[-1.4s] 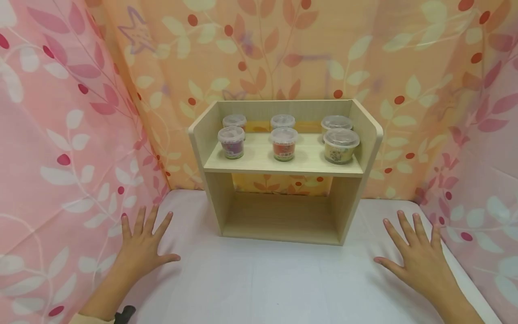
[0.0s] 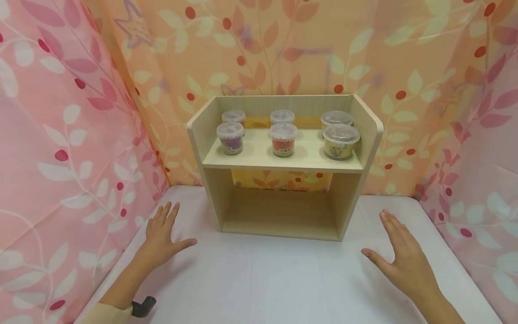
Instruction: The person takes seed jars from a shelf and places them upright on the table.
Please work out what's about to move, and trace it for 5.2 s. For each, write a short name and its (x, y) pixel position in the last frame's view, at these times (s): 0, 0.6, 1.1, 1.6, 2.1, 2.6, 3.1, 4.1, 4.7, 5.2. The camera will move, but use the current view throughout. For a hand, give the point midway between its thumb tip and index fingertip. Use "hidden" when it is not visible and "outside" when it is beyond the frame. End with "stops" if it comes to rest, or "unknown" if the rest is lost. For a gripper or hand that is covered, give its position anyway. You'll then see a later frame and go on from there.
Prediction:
purple-label seed jar: (231, 138) (231, 138) (231, 138) (231, 138) (231, 138) (231, 138) (231, 138) (232, 138) (228, 141) (226, 165)
left hand: (184, 223) (193, 213) (197, 202) (206, 200) (208, 202) (212, 206) (215, 210) stops
right hand: (372, 235) (361, 233) (352, 230) (341, 225) (321, 210) (290, 188) (255, 162) (231, 132) (225, 133) (225, 158)

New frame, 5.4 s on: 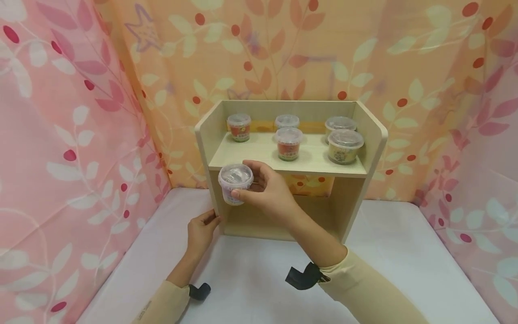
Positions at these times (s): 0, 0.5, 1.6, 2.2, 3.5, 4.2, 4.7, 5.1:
purple-label seed jar: (236, 183) (240, 207) (239, 237) (238, 240) stops
right hand: (236, 178) (239, 204) (238, 236) (237, 239) (285, 155) (293, 129) (290, 131) (288, 133)

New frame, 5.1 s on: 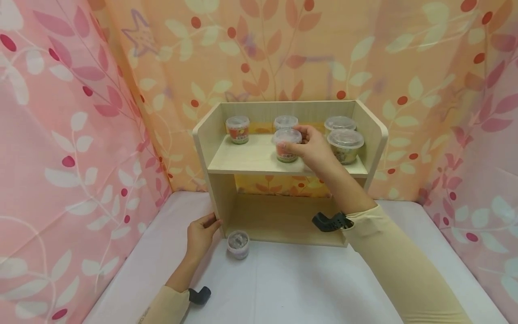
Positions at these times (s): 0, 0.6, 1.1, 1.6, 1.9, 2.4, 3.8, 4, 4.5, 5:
red-label seed jar: (287, 145) (284, 150) (272, 178) (260, 200) (255, 214) (244, 247) (232, 278) stops
right hand: (286, 134) (283, 140) (271, 169) (257, 195) (251, 211) (239, 245) (227, 279) (232, 270) (252, 214) (274, 129)

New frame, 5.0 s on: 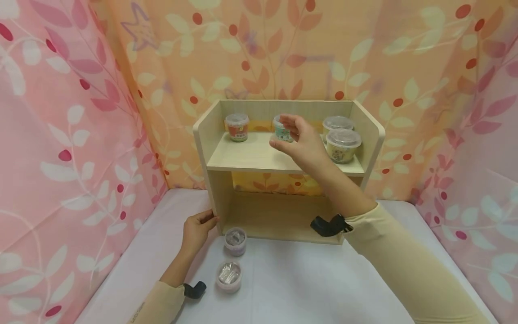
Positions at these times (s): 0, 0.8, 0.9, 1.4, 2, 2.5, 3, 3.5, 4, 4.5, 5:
teal-label seed jar: (282, 128) (283, 128) (283, 129) (279, 129) (279, 136) (282, 152) (280, 182) (276, 207) (277, 221) (276, 231) (274, 238)
right hand: (275, 127) (286, 113) (285, 114) (279, 118) (278, 123) (279, 141) (278, 173) (275, 202) (275, 218) (274, 227) (272, 235)

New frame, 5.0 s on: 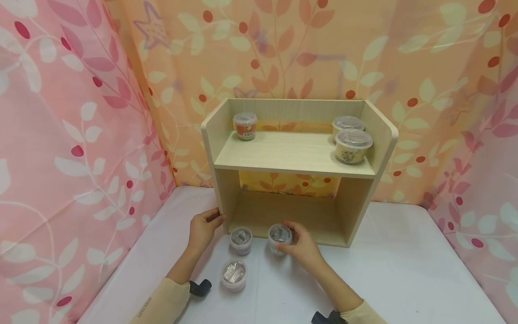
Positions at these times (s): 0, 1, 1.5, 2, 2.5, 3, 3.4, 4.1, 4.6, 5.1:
right hand: (278, 236) (275, 242) (276, 238) (274, 194) (261, 136) (256, 115) (250, 114) (240, 118) (240, 117) (245, 119)

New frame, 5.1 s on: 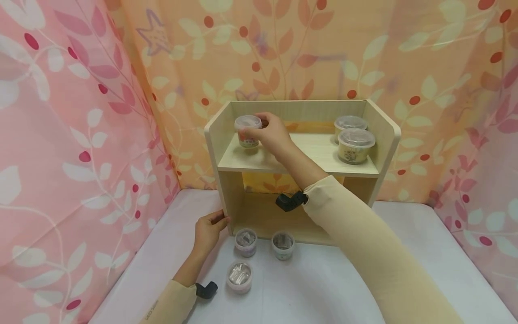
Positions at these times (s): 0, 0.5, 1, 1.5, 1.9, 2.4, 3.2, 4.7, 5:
orange-red-label seed jar: (248, 131) (260, 141) (271, 155) (277, 180) (285, 204) (286, 232) (283, 259) (281, 273) (281, 273)
right hand: (247, 121) (258, 131) (269, 147) (278, 173) (285, 199) (286, 230) (279, 259) (296, 246) (315, 225)

